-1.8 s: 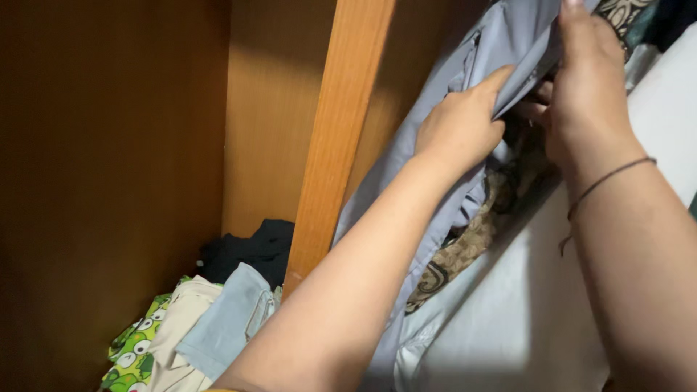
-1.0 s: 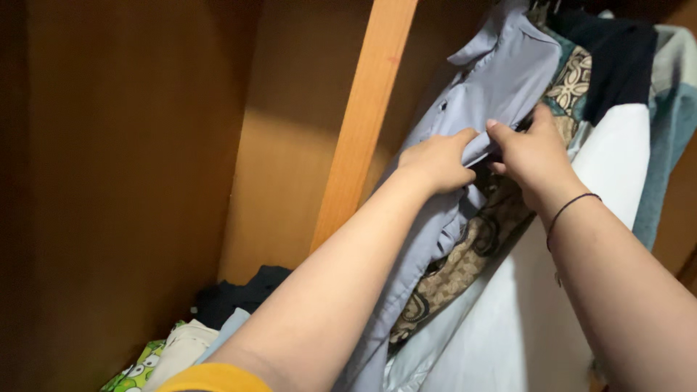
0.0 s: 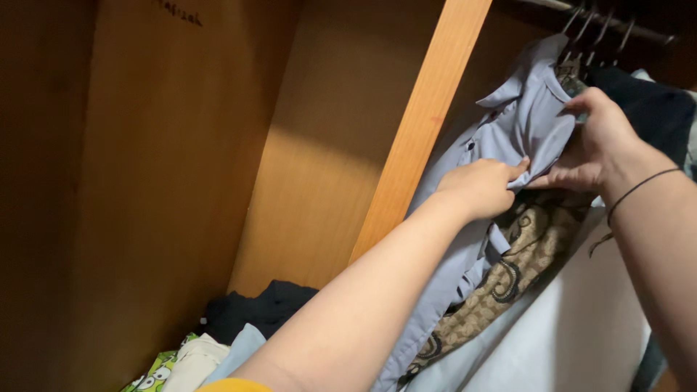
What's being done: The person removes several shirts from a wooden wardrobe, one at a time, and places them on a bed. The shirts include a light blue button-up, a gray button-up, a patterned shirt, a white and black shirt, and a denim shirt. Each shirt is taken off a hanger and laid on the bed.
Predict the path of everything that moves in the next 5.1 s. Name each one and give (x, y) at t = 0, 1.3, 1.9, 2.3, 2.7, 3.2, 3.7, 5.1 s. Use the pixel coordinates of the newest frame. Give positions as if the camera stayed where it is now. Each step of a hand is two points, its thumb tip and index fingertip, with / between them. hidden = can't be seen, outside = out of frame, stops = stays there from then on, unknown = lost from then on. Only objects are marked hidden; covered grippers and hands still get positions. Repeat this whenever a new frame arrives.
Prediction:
gray button-up shirt on hanger: (463, 245) (442, 361) (402, 360) outside outside outside outside hidden
left hand: (501, 196)/(528, 165) (467, 275)/(457, 266) (496, 379)/(482, 340) (435, 391)/outside (390, 341)/(394, 284) (440, 355)/(456, 329) outside unknown
right hand: (568, 107)/(531, 124) (483, 330)/(469, 302) (475, 357)/(468, 333) (459, 387)/(447, 368) outside outside outside unknown

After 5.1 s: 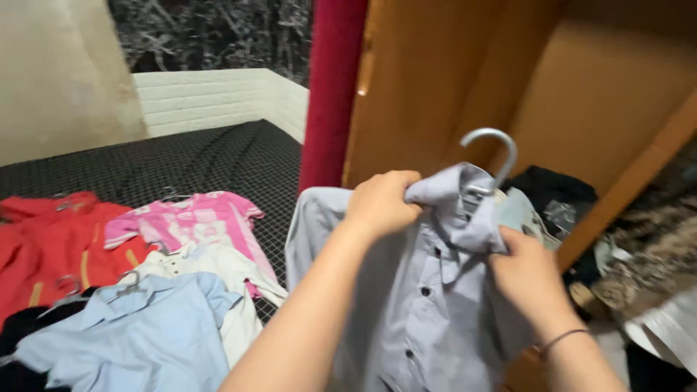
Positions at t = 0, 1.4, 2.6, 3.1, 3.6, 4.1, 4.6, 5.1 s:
gray button-up shirt on hanger: (425, 316) (135, 376) outside outside outside outside outside outside
left hand: (426, 207)/(422, 191) outside outside outside outside outside outside outside
right hand: (500, 242)/(494, 224) (123, 283)/(126, 263) outside outside outside outside outside outside

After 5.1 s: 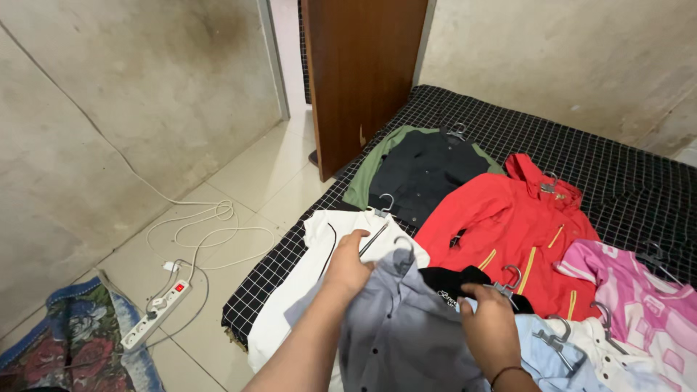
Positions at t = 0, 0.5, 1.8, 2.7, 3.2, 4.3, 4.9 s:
gray button-up shirt on hanger: (392, 343) (403, 350) outside outside hidden hidden hidden
left hand: (374, 264)/(365, 233) (383, 294)/(374, 252) outside unknown
right hand: (460, 300)/(466, 286) (453, 314)/(462, 291) outside unknown

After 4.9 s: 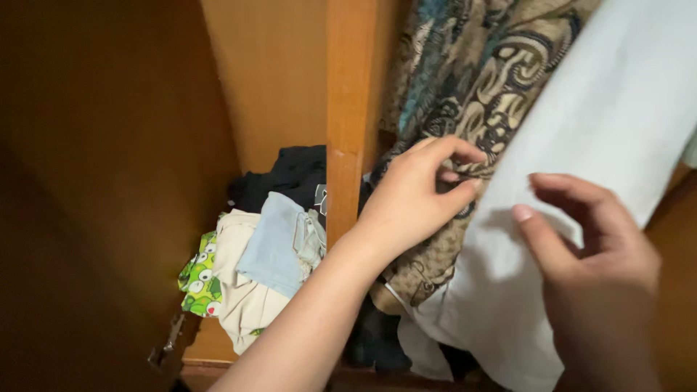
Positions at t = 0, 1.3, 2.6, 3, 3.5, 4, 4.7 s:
brown and teal patterned shirt on hanger: (479, 109) (500, 89) (474, 34) (474, 92) (475, 105) (478, 104) (442, 141)
left hand: (474, 183)/(476, 154) (501, 150)/(494, 158) (530, 83)/(500, 37) outside outside outside outside
right hand: (517, 213)/(540, 182) (530, 124)/(535, 106) outside outside outside outside (498, 62)/(483, 58)

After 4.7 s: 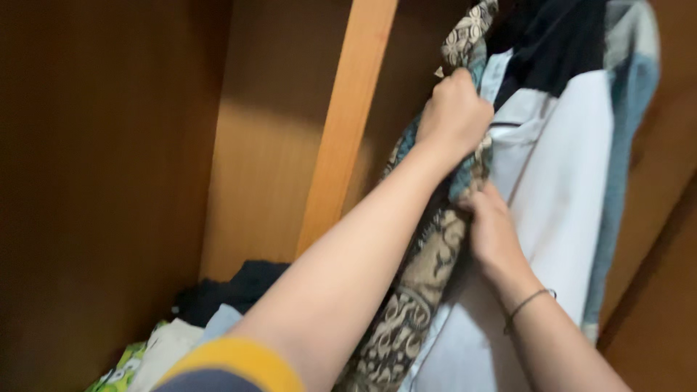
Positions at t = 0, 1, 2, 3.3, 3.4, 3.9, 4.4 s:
brown and teal patterned shirt on hanger: (430, 256) (400, 319) hidden hidden hidden hidden hidden
left hand: (472, 103)/(467, 94) outside/(411, 355) outside unknown
right hand: (469, 196)/(458, 192) (419, 359)/(407, 332) unknown

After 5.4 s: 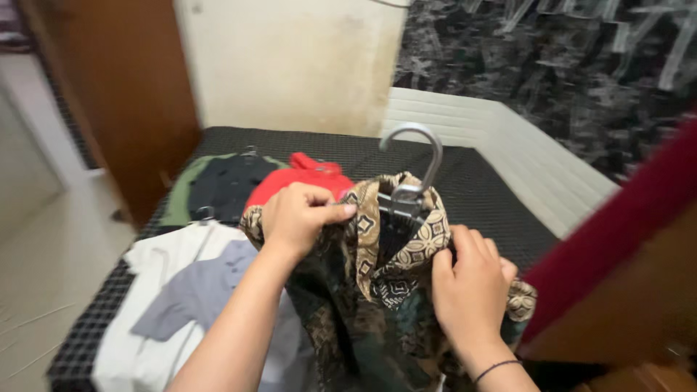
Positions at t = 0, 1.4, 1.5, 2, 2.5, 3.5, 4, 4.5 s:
brown and teal patterned shirt on hanger: (365, 321) (279, 377) (291, 388) outside (409, 321) (411, 279) outside outside
left hand: (351, 211)/(327, 224) (212, 293)/(189, 309) (218, 303)/(194, 319) (315, 275)/(292, 288) (399, 240)/(383, 254) (411, 207)/(382, 214) (426, 279)/(377, 293) (413, 307)/(371, 322)
right hand: (445, 250)/(445, 233) (334, 295)/(334, 282) (340, 301)/(340, 288) (430, 303)/(423, 289) (470, 271)/(469, 261) (464, 225)/(466, 222) (533, 292)/(527, 279) (514, 323)/(508, 309)

